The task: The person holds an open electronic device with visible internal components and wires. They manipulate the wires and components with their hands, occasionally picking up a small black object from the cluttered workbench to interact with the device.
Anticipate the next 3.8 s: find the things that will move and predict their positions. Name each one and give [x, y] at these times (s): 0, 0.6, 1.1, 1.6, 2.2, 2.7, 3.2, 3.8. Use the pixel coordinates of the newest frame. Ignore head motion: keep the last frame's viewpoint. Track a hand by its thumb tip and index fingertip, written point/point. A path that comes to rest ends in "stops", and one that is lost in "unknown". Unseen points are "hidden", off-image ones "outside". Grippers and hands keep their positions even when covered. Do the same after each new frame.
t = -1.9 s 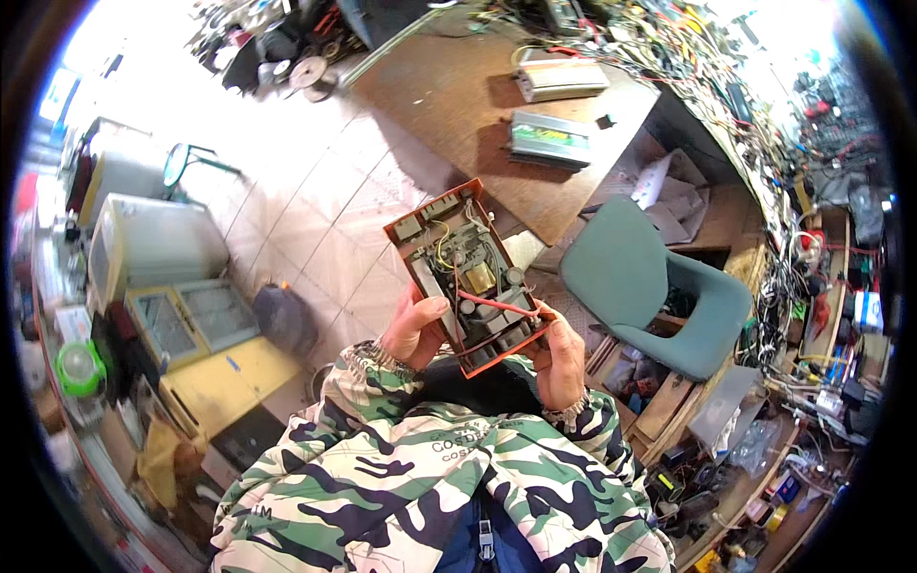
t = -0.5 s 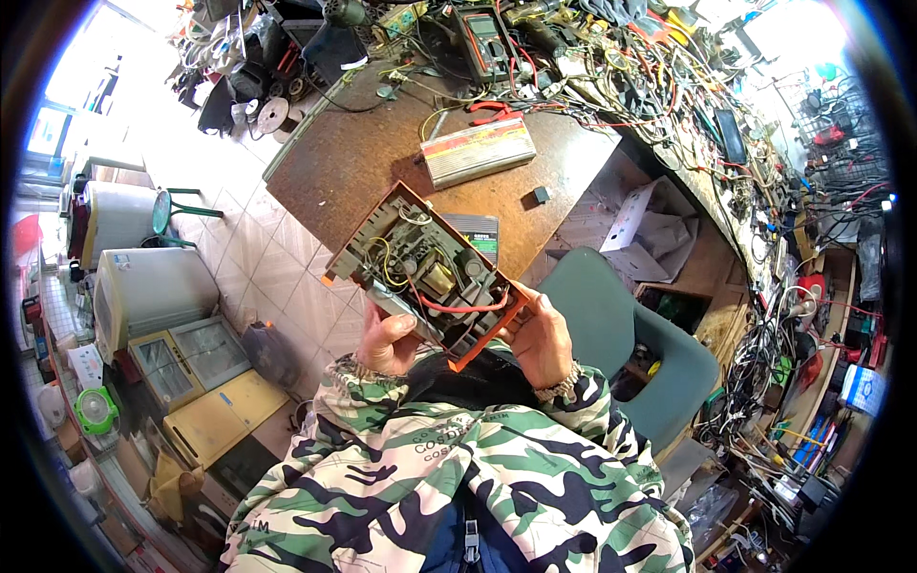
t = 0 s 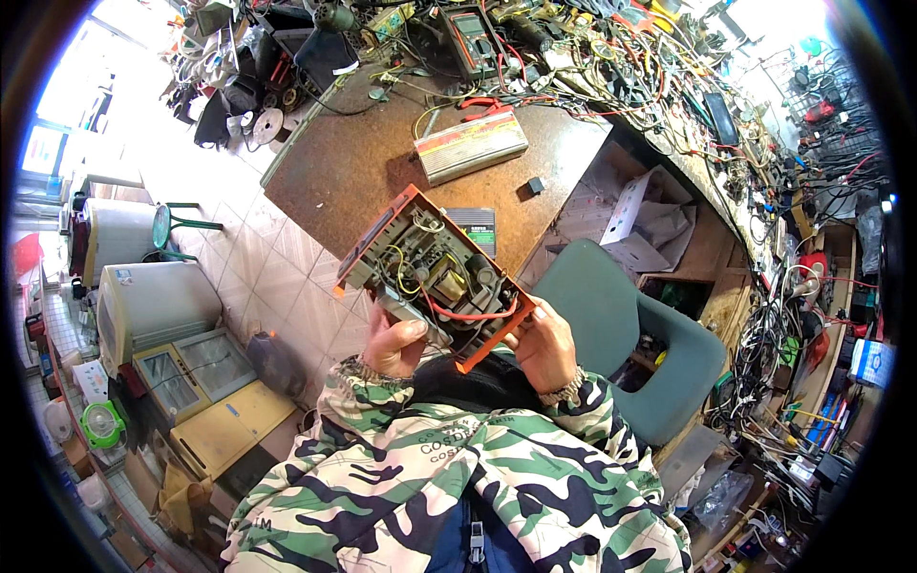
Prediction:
open orange-cased electronic device: [434, 279] [479, 207] [528, 139] [539, 126] [560, 132] [601, 88] [620, 73] [619, 77]
left hand: [418, 325]/[418, 267] [476, 233]/[460, 196] [530, 151]/[505, 134] [538, 127]/[523, 115] [548, 139]/[538, 125] [591, 83]/[582, 79] [604, 66]/[602, 72] [601, 69]/[597, 77]
right hand: [538, 309]/[517, 296] [570, 229]/[548, 216] [604, 149]/[574, 151] [610, 159]/[587, 145] [631, 168]/[609, 156] [662, 124]/[642, 116] [679, 107]/[656, 104] [677, 110]/[655, 110]

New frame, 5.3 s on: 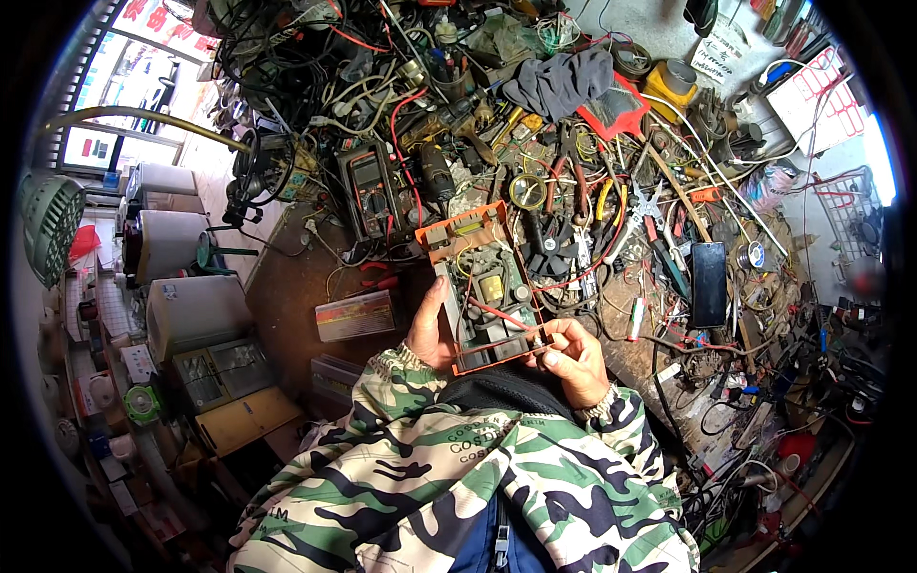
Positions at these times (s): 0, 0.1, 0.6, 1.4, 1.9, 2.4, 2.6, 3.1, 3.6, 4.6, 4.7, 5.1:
open orange-cased electronic device: [483, 288] [482, 288] [491, 285] [514, 267] [520, 261] [503, 267] [499, 267] [496, 267] [493, 273] [493, 289] stops
left hand: [440, 276]/[476, 270] [440, 278]/[475, 271] [457, 273]/[475, 264] [456, 318]/[480, 303] [435, 331]/[444, 321] [434, 312]/[442, 303] [449, 333]/[457, 328] [444, 298]/[451, 302] [467, 298]/[468, 279] [468, 315]/[469, 292] stops
right hand: [545, 357]/[543, 331] [545, 357]/[542, 332] [556, 328]/[532, 314] [559, 316]/[549, 297] [555, 308]/[557, 291] [540, 317]/[547, 282] [536, 319]/[542, 284] [533, 319]/[542, 281] [532, 328]/[541, 281] [530, 349]/[543, 297] [528, 351]/[542, 298] [527, 356]/[542, 301]

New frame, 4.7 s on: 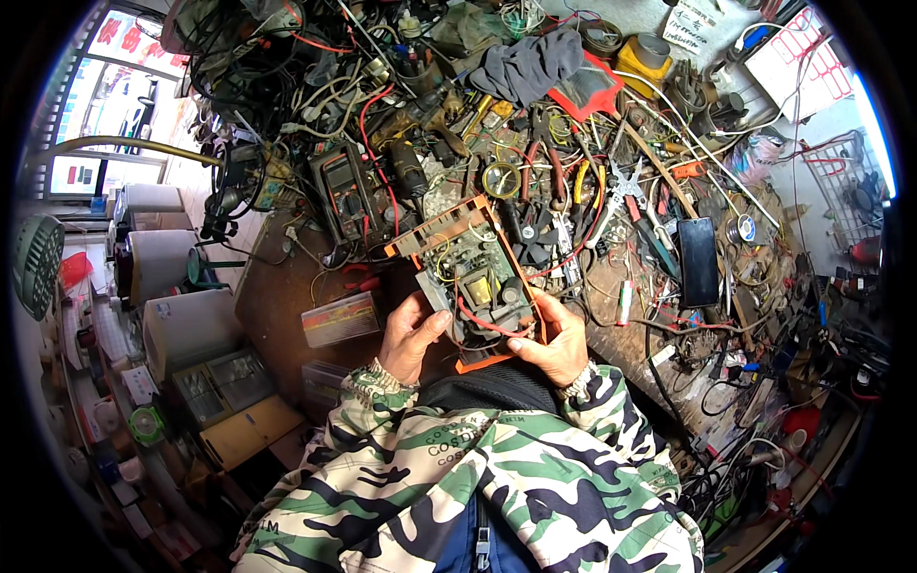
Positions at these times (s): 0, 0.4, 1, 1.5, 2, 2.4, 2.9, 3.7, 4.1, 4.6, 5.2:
open orange-cased electronic device: [468, 284] [468, 287] [466, 288] [468, 289] [465, 289] [464, 287] [466, 286] [474, 289] [461, 287] stops
left hand: [444, 314]/[447, 289] [444, 317]/[448, 292] [448, 320]/[447, 295] [450, 322]/[444, 294] [444, 320]/[442, 295] [439, 316]/[439, 292] [445, 317]/[440, 290] [462, 320]/[444, 293] [443, 312]/[437, 296] [422, 309]/[427, 300] [430, 312]/[432, 300]
right hand: [509, 344]/[521, 288] [508, 349]/[521, 292] [507, 350]/[521, 293] [508, 351]/[519, 292] [563, 316]/[517, 296] [577, 301]/[511, 293] [571, 300]/[515, 293] [562, 295]/[511, 290] [542, 311]/[509, 300] [523, 322]/[502, 309] [528, 315]/[503, 313]

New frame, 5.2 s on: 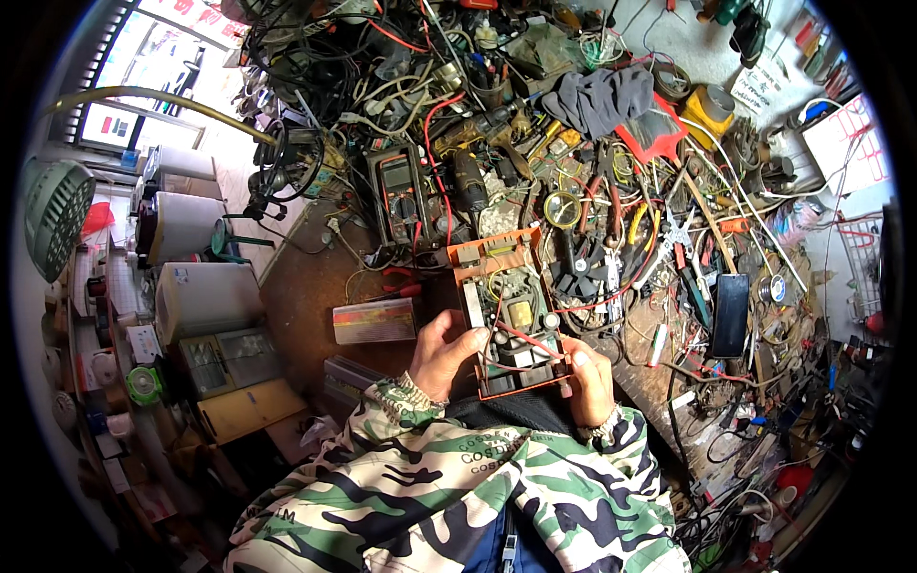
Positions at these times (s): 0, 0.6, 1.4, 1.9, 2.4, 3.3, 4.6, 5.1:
left hand: [482, 332]/[482, 320] [493, 355]/[478, 318] [483, 341]/[478, 318] [480, 332]/[477, 317] [431, 304]/[463, 312] [449, 308]/[457, 303] [489, 356]/[481, 359] [489, 355]/[479, 361]
right hand: [578, 349]/[549, 342] [566, 357]/[551, 318] [574, 354]/[558, 328] [560, 362]/[549, 331] [567, 360]/[556, 328] [568, 355]/[556, 328] stops

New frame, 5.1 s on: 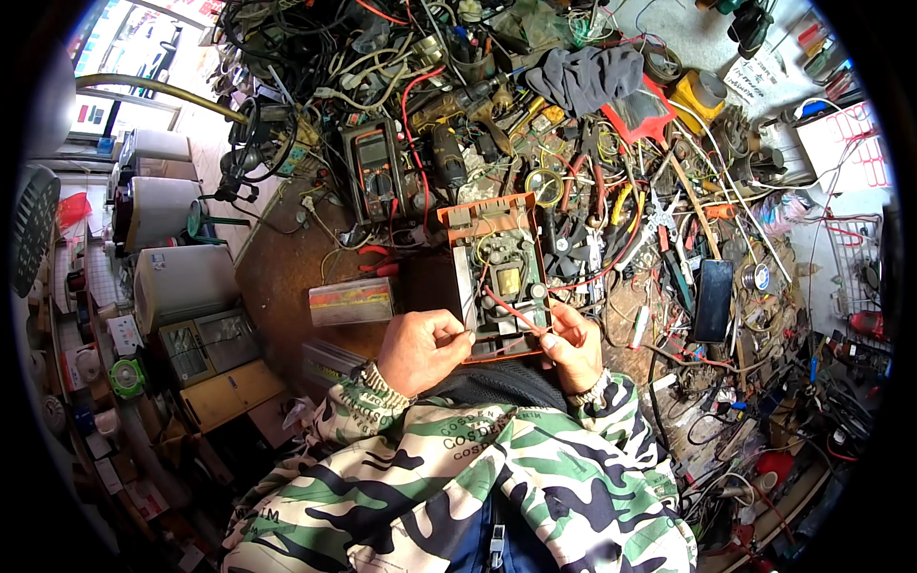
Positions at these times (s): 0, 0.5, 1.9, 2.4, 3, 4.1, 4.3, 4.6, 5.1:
left hand: [469, 338]/[458, 344] [478, 329]/[475, 324] [467, 320]/[467, 307] [432, 344]/[438, 321] [412, 306]/[419, 290] [421, 281]/[443, 256] [420, 282]/[440, 272] [425, 285]/[437, 274] [426, 280]/[433, 270]

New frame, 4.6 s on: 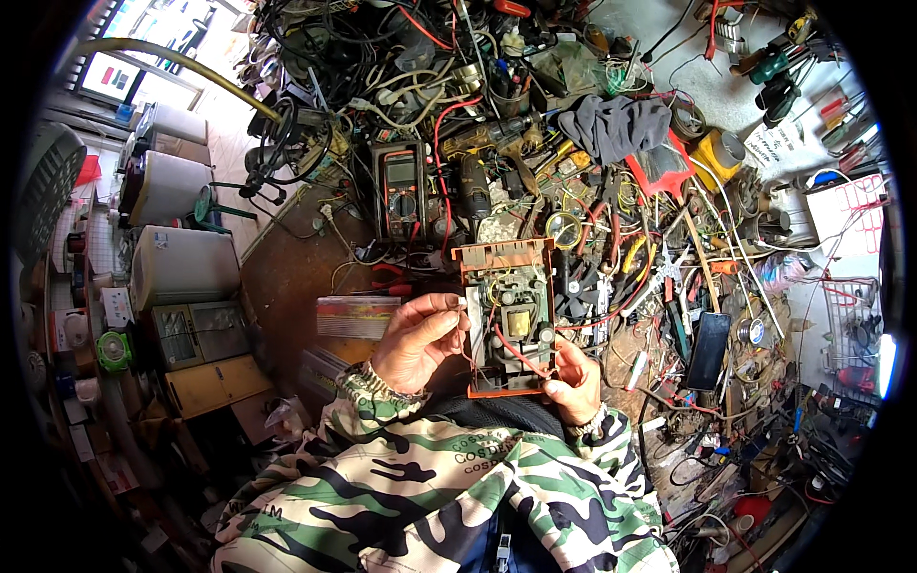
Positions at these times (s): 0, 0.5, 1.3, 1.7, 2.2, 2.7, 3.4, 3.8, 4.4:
open orange-cased electronic device: [509, 318] [506, 322] [508, 332] [507, 335] [504, 337] [499, 347] [492, 367] [479, 366] [491, 345]
gray inverter with green label: [321, 372] [321, 372] [321, 372] [321, 372] [321, 372] [321, 372] [324, 372] [303, 351] [313, 348]
left hand: [448, 314]/[460, 304] [448, 309]/[455, 299] [468, 331]/[460, 288] [474, 339]/[470, 299] [470, 342]/[468, 302] [454, 353]/[452, 326] [362, 406]/[337, 377] [330, 383]/[306, 359] [342, 369]/[329, 356]
right hand: [543, 385]/[548, 331] [545, 390]/[545, 337] [547, 392]/[546, 341] [546, 398]/[544, 345] [545, 400]/[545, 345] [537, 397]/[531, 356] [517, 415]/[523, 386] [503, 408]/[507, 378] [516, 384]/[518, 348]

